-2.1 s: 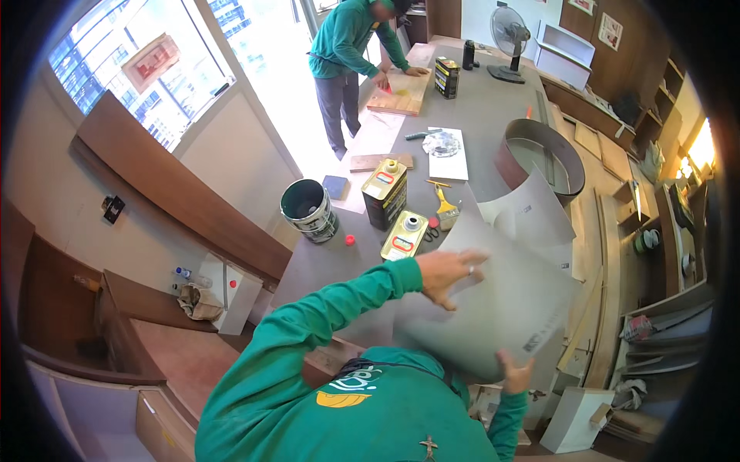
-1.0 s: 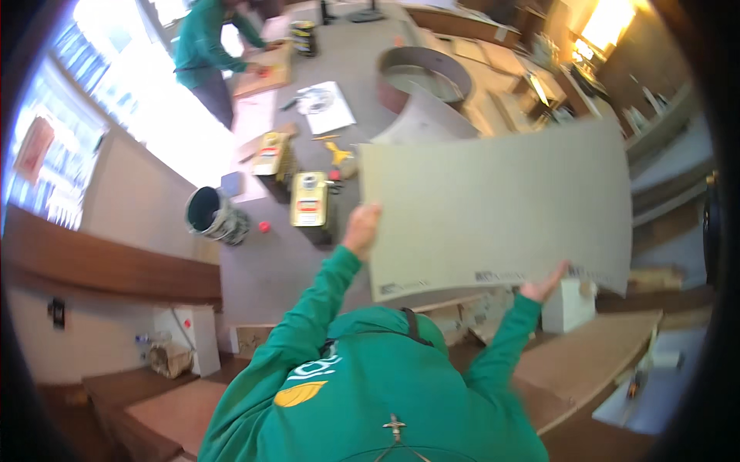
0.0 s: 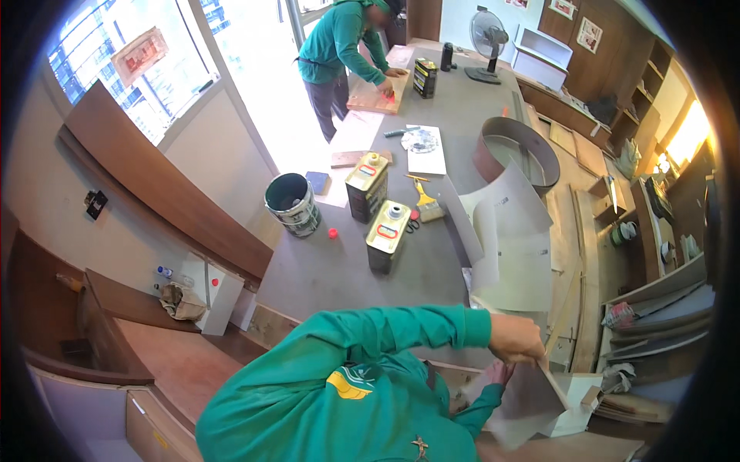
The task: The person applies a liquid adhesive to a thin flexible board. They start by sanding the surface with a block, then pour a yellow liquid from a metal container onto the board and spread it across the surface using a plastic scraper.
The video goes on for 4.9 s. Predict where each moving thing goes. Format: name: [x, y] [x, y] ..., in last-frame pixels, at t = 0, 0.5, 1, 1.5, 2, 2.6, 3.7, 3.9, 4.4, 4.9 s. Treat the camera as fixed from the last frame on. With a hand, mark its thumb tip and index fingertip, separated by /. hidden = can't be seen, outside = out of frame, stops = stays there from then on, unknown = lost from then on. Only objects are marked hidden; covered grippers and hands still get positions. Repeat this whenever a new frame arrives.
grey flexible laminate sheet: [526, 393] [517, 360] [497, 325] [486, 320] [481, 317] [447, 323] [448, 324] [461, 326] [439, 323] [442, 318]
left hand: [531, 368]/[538, 365] [529, 325]/[534, 318] [486, 293]/[496, 285] [462, 293]/[474, 283] [463, 286]/[472, 275] [456, 299]/[465, 286] [412, 285]/[411, 283] [419, 289]/[414, 293] [394, 282]/[398, 303] [406, 280]/[415, 296]
right hand: [490, 357]/[496, 353] [548, 396]/[584, 388] [594, 441]/[600, 416] outside unknown

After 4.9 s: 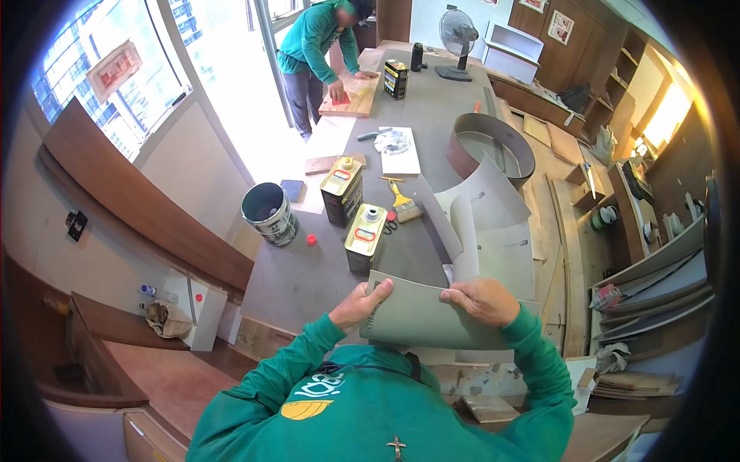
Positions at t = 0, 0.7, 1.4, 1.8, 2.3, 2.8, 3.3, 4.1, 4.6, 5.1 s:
grey flexible laminate sheet: [428, 318] [417, 340] [440, 340] [425, 324] [420, 342] [419, 337] [418, 339] [424, 337] stops
left hand: [389, 282]/[399, 297] [376, 303]/[382, 302] [405, 350]/[416, 307] [403, 344]/[412, 309] [400, 353]/[403, 332] [398, 351]/[409, 326] [395, 350]/[410, 331] [395, 346]/[414, 324] [392, 348]/[416, 331] [392, 343]/[414, 320]
right hand: [445, 296]/[450, 300] [416, 312]/[420, 334] [421, 307]/[421, 324] [427, 342]/[436, 300] [428, 358]/[426, 340] [429, 352]/[424, 334] [427, 353]/[421, 341] [441, 352]/[429, 337] [436, 358]/[426, 344] [433, 349]/[426, 327]

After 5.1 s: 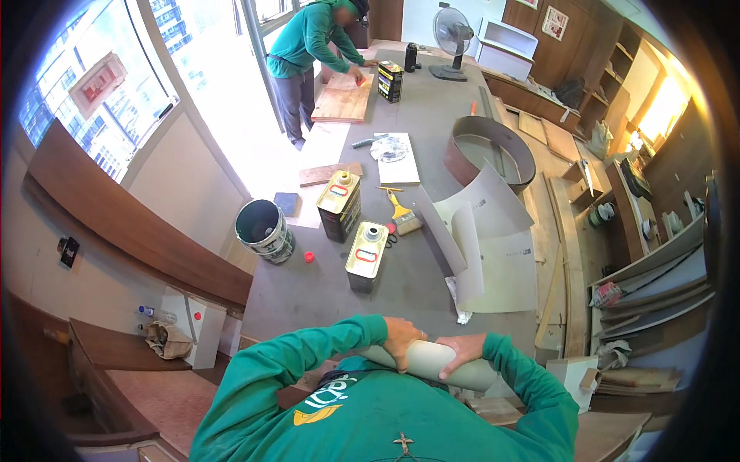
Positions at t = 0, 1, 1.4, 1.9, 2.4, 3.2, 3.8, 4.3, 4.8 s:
grey flexible laminate sheet: [428, 360] [420, 317] [381, 307] [379, 324] [390, 349] [373, 341] [372, 332] [379, 332] [379, 332]
left hand: [399, 372]/[419, 346] [374, 296]/[381, 294] [313, 303]/[306, 304] [293, 325]/[290, 323] [303, 341]/[304, 340] [297, 331]/[299, 332] [305, 325]/[306, 327] [291, 321]/[290, 317] [285, 351]/[281, 348]
right hand: [441, 376]/[432, 352] [504, 318]/[523, 296] [450, 358]/[450, 358] [477, 319]/[474, 321] [487, 324]/[485, 329] [446, 326]/[453, 317] [439, 327]/[457, 313] [446, 341]/[458, 334] [411, 420]/[390, 414]

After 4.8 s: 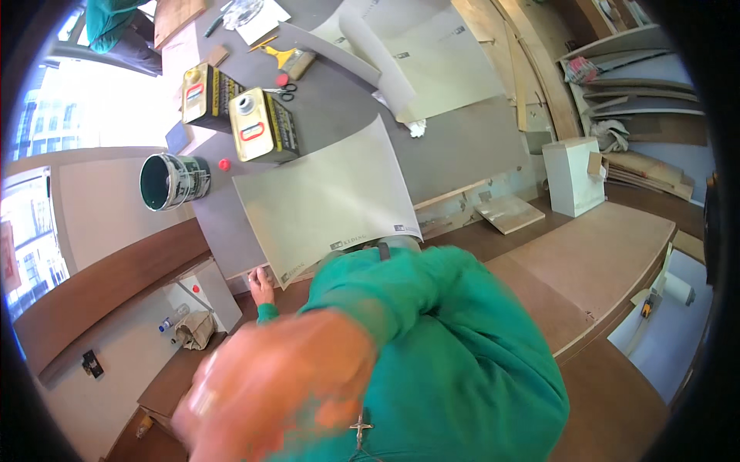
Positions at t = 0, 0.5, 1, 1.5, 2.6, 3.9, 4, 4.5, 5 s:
dark sanding block: [178, 137] [178, 137] [178, 137] [178, 137] [238, 220] [393, 163] [411, 142] [388, 172] [412, 146]
left hand: [260, 273]/[258, 270] [248, 285]/[247, 283] [140, 217]/[143, 216] [172, 155]/[174, 151] [209, 248]/[199, 235] [315, 203]/[320, 186] stops

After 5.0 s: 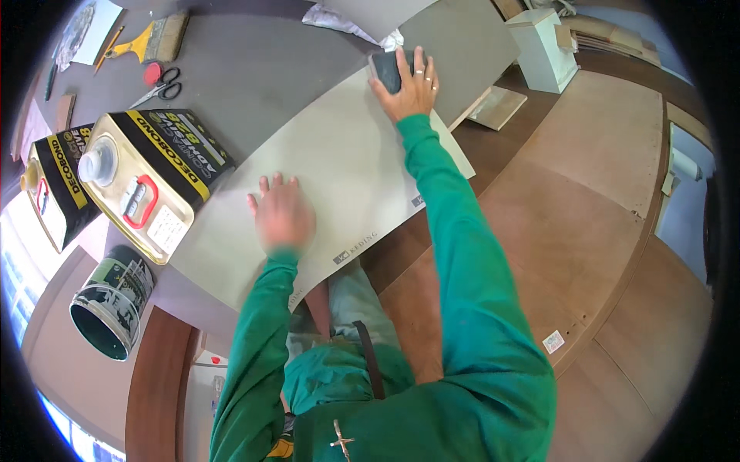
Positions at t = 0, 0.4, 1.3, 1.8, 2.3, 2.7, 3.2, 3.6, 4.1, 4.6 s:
grey flexible laminate sheet: [326, 182] [326, 168] [328, 172] [319, 172] [306, 190] [312, 186] [302, 200] [297, 214] [314, 189] [343, 195]
dark sanding block: [394, 69] [409, 137] [439, 160] [346, 148] [304, 130] [330, 213] [353, 184] [379, 149] [271, 168] [272, 194]
left hand: [299, 205]/[294, 178] [295, 205]/[289, 179] [295, 204]/[289, 178] [289, 204]/[288, 179] [286, 205]/[287, 182] [250, 219]/[240, 194] [252, 218]/[240, 194] [215, 270]/[193, 262] [251, 268]/[258, 261] [279, 265]/[264, 234]
right hand: [377, 97]/[402, 65] [383, 145]/[414, 116] [407, 162]/[444, 148] [335, 155]/[354, 113] [297, 159]/[300, 118] [326, 214]/[340, 180] [338, 190]/[357, 156] [358, 152]/[385, 121] [272, 191]/[262, 157] [264, 212]/[264, 170]

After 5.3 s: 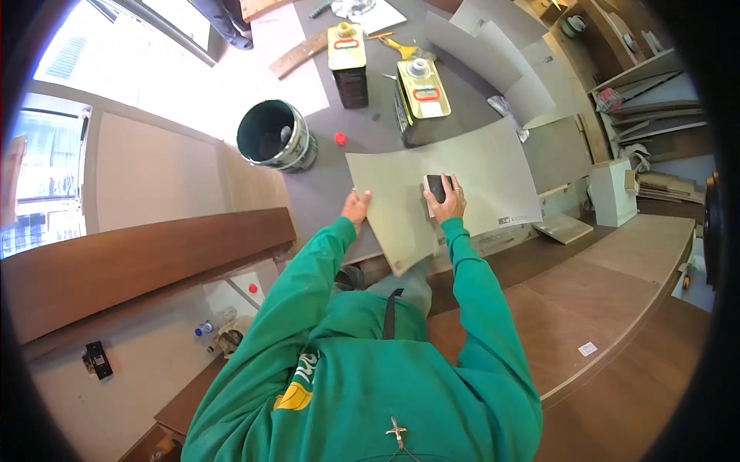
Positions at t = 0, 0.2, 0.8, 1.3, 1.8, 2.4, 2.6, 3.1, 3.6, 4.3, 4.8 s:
grey flexible laminate sheet: [445, 191] [424, 198] [459, 193] [459, 190] [464, 199] [440, 191] [438, 195] [445, 196] [438, 195] [434, 207] [434, 198]
dark sanding block: [438, 187] [445, 201] [452, 194] [448, 195] [451, 195] [450, 184] [412, 182] [365, 179] [372, 176] [371, 191] [393, 193]
adhesive tin with white spout: [421, 99] [421, 99] [421, 99] [421, 99] [405, 92] [411, 84] stops
left hand: [367, 192]/[367, 188] [350, 194]/[350, 194] [376, 177]/[359, 164] [390, 170]/[367, 140] [429, 114]/[402, 113] [399, 218]/[382, 205] [396, 222]/[385, 208] [394, 224]/[392, 214] [391, 262]/[385, 266] [369, 257]/[376, 259] [401, 240]/[391, 256]
right hand: [421, 193]/[439, 173] [431, 210]/[446, 186] [442, 208]/[450, 179] [437, 209]/[446, 179] [438, 212]/[445, 181] [448, 203]/[439, 174] [415, 200]/[398, 177] [375, 197]/[358, 175] [380, 199]/[362, 177] [384, 211]/[360, 193] [404, 211]/[381, 193]

